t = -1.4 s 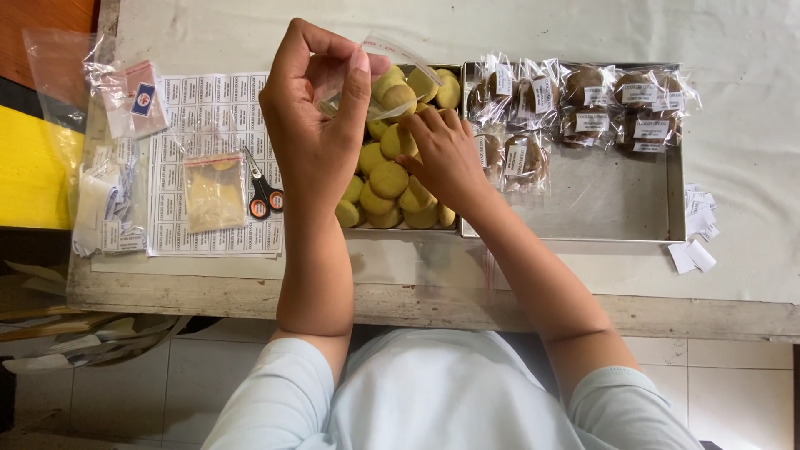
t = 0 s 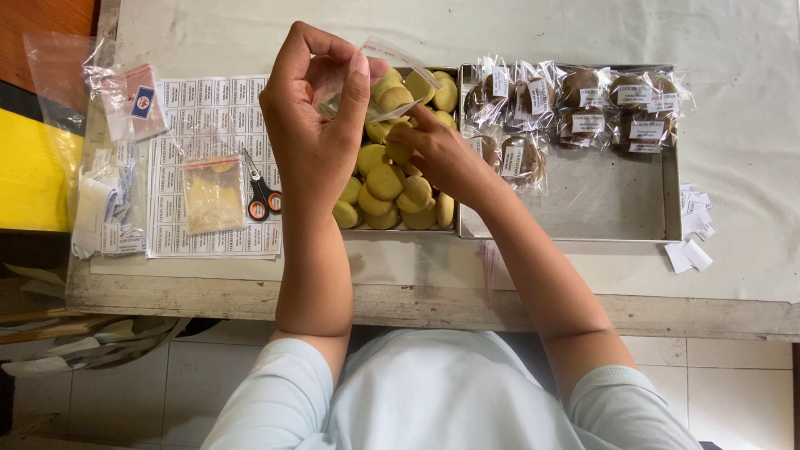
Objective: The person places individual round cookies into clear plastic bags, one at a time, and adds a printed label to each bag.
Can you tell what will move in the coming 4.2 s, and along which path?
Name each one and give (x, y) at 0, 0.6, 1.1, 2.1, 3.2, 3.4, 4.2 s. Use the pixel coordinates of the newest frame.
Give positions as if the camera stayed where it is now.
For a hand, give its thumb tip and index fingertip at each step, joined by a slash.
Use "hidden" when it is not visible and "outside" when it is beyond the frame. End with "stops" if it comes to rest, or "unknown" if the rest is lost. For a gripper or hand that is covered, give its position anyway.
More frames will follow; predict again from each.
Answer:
clear plastic bag: (379, 85) (382, 88) (422, 106) (459, 113) (483, 125) (485, 129) (493, 140)
round yellow-green cookie: (402, 141) (456, 82) (485, 100) (485, 121) (485, 143) (486, 149) (474, 171)
left hand: (360, 57)/(352, 68) (367, 60)/(361, 72) (441, 87)/(431, 99) (501, 160)/(482, 78) (492, 139)/(499, 106) (494, 141)/(498, 100) (502, 150)/(502, 101)
right hand: (406, 157)/(392, 144) (454, 91)/(463, 78) (497, 102)/(507, 91) (498, 116)/(499, 99) (491, 143)/(512, 113) (495, 136)/(511, 120) (485, 170)/(495, 144)

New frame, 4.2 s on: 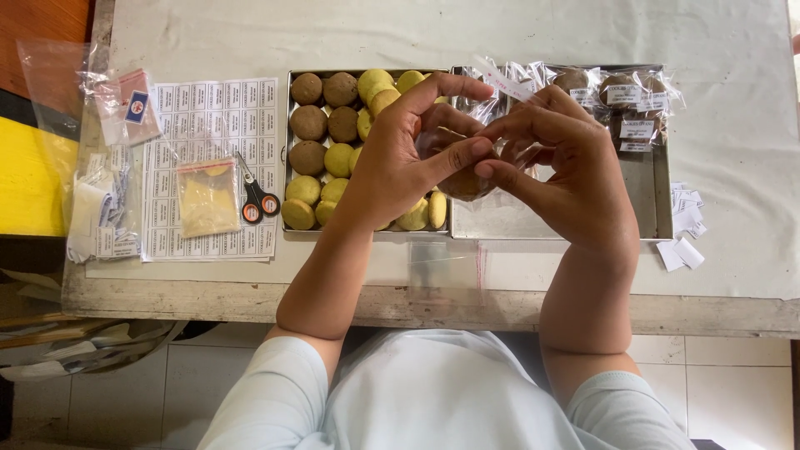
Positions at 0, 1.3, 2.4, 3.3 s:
clear plastic bag: (481, 138) (511, 90) (494, 69) (505, 75)
round yellow-green cookie: (462, 169) (493, 122) (478, 101) (482, 116)
left hand: (489, 147)/(488, 98) (477, 121)/(421, 49) (466, 121)/(475, 88) (474, 136)/(479, 101)
right hand: (474, 167)/(483, 141) (490, 124)/(512, 95) (494, 128)/(552, 61) (607, 92)/(628, 60)

